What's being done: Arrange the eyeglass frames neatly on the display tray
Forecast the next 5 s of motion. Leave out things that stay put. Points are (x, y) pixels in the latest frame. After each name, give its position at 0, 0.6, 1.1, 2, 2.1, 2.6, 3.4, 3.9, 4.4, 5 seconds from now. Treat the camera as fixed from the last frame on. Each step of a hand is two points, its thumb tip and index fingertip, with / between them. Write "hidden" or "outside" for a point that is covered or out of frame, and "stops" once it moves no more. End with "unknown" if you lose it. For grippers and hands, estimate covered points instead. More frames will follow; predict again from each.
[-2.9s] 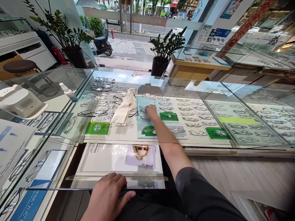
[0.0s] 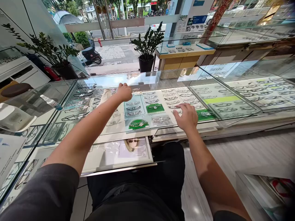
cream cleaning cloth: (105, 99) (105, 99) (105, 99) (105, 99) (105, 99) (105, 99) (105, 103) (133, 98) (161, 110) (161, 110)
left hand: (131, 94)/(130, 96) (141, 136)/(142, 135) (128, 127)/(128, 121) (140, 100)/(137, 100) (141, 100)/(136, 101) (142, 102)/(139, 102) (108, 99)/(101, 100) (128, 86)/(128, 91) (111, 109)/(110, 108) (105, 112)/(105, 110)
right hand: (174, 110)/(175, 107) (180, 118)/(177, 116) (173, 124)/(171, 112) (171, 125)/(174, 113) (172, 125)/(174, 113) (172, 123)/(173, 111) stops

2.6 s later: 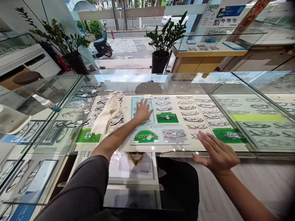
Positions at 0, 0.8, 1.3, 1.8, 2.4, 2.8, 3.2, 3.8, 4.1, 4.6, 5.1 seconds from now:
cream cleaning cloth: (107, 114) (108, 111) (144, 112) (180, 131) stops
thin black eyeglasses: (117, 121) (117, 121) (117, 121) (117, 121) (115, 120) (112, 119) (104, 155) (120, 154) (117, 136) (119, 135) (119, 135)
left hand: (153, 110)/(149, 108) (113, 108)/(105, 108) (141, 97)/(141, 103) (116, 122)/(114, 120) (108, 122)/(108, 119) (105, 120)/(106, 121) (101, 154)/(101, 154) (115, 154)/(114, 157) (113, 137)/(114, 138) (116, 135)/(116, 136) (117, 136)/(118, 138)

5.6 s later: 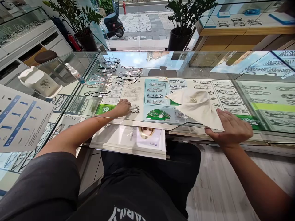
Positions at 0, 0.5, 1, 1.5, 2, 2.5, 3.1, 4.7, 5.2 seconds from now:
dark-rimmed eyeglasses: (127, 80) (127, 80) (127, 80) (127, 80) (127, 80) (127, 80) (133, 84) hidden (135, 86)
left hand: (131, 110)/(130, 111) (132, 106)/(132, 108) (130, 111)/(129, 112) (129, 113)/(128, 114) (132, 122)/(131, 123) (126, 78)/(125, 78) (127, 85)/(126, 86) unknown

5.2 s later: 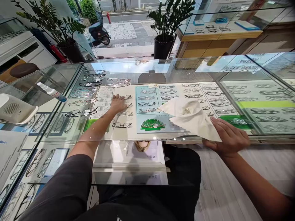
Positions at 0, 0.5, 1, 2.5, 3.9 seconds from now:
thin metal eyeglasses: (118, 82) (118, 82) (118, 82) hidden (133, 119)
left hand: (126, 105)/(126, 100) (126, 105)/(125, 102) (132, 113)/(132, 113) unknown

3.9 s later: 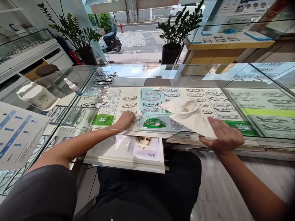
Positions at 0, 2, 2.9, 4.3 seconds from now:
thin metal eyeglasses: (137, 115) (132, 96) stops
left hand: (133, 118)/(134, 120) (136, 96)/(135, 99) (126, 124)/(126, 125) (128, 107)/(128, 110)

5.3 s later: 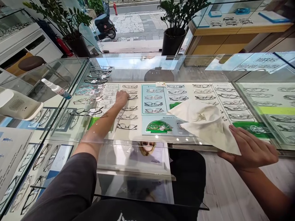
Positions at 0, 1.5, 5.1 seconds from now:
black eyeglasses with tag: (86, 112) (86, 112) (101, 126)
left hand: (128, 98)/(129, 99) (127, 91)/(129, 93) (97, 127)/(97, 125)

